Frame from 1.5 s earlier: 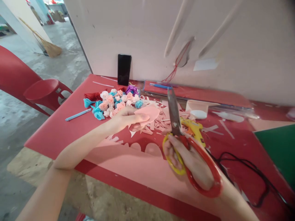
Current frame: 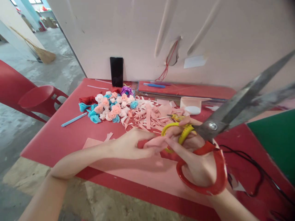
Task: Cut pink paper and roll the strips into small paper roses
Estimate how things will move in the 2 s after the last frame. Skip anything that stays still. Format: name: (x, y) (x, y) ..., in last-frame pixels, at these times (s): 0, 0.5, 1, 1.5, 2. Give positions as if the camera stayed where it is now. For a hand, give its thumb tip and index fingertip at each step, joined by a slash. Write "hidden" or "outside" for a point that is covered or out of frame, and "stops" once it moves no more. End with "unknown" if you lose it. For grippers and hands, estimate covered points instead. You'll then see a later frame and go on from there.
large scissors with red and yellow handles: (211, 128) (178, 133) (172, 143) (200, 129) (214, 128)
small folded pink paper piece: (156, 143) (145, 128) (142, 127) (153, 143) (163, 146)
left hand: (159, 149)/(150, 154) (150, 132)/(144, 148) (147, 130)/(145, 143) (152, 148)/(138, 149) (161, 144)/(152, 143)
right hand: (165, 135)/(172, 138) (169, 143)/(168, 141) (165, 144)/(171, 155) (162, 141)/(173, 132) (169, 133)/(179, 129)

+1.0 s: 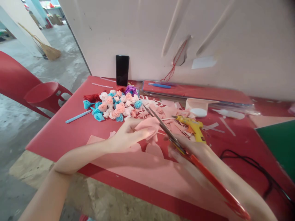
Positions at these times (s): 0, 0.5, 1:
large scissors with red and yellow handles: (179, 145) (211, 132) (228, 132)
small folded pink paper piece: (148, 127) (159, 144) (169, 147)
left hand: (154, 130)/(151, 144) (157, 149)/(143, 149) (167, 145)/(157, 144)
right hand: (172, 145)/(177, 157) (169, 142)/(181, 133) (177, 134)/(187, 131)

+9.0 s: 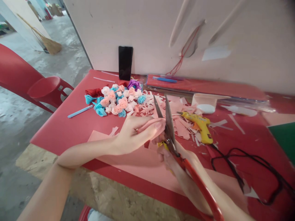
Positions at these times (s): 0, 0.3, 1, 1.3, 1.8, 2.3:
large scissors with red and yellow handles: hidden hidden (192, 132) (230, 126) (241, 137) (286, 145)
small folded pink paper piece: (154, 125) (156, 126) (155, 128) (162, 138) (170, 150) (173, 150)
left hand: (161, 123)/(148, 141) (162, 124)/(146, 140) (164, 125)/(150, 144) (172, 139)/(154, 152) (175, 138)/(165, 162) (175, 155)/(148, 152)

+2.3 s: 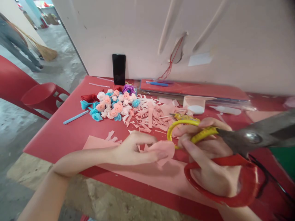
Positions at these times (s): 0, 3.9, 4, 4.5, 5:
large scissors with red and yellow handles: (249, 139) (175, 132) (184, 131) (199, 134) (202, 134)
small folded pink paper piece: (163, 150) (147, 126) (149, 127) (159, 140) (159, 142)
left hand: (166, 155)/(141, 153) (153, 124)/(153, 138) (157, 126)/(159, 137) (165, 143)/(164, 139) (166, 146)/(159, 155)
right hand: (180, 137)/(200, 129) (163, 142)/(159, 137) (159, 142)/(159, 131) (162, 143)/(166, 132) (163, 142)/(169, 133)

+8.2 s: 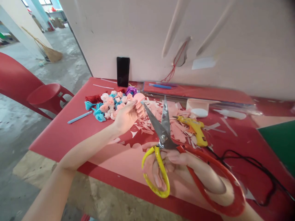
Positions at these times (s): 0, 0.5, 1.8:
small folded pink paper piece: (139, 100) (140, 101) (151, 115)
left hand: (136, 100)/(135, 108) (138, 101)/(136, 111) (147, 118)/(143, 127)
right hand: (168, 152)/(165, 187) (167, 157)/(164, 189) (155, 153)/(154, 165)

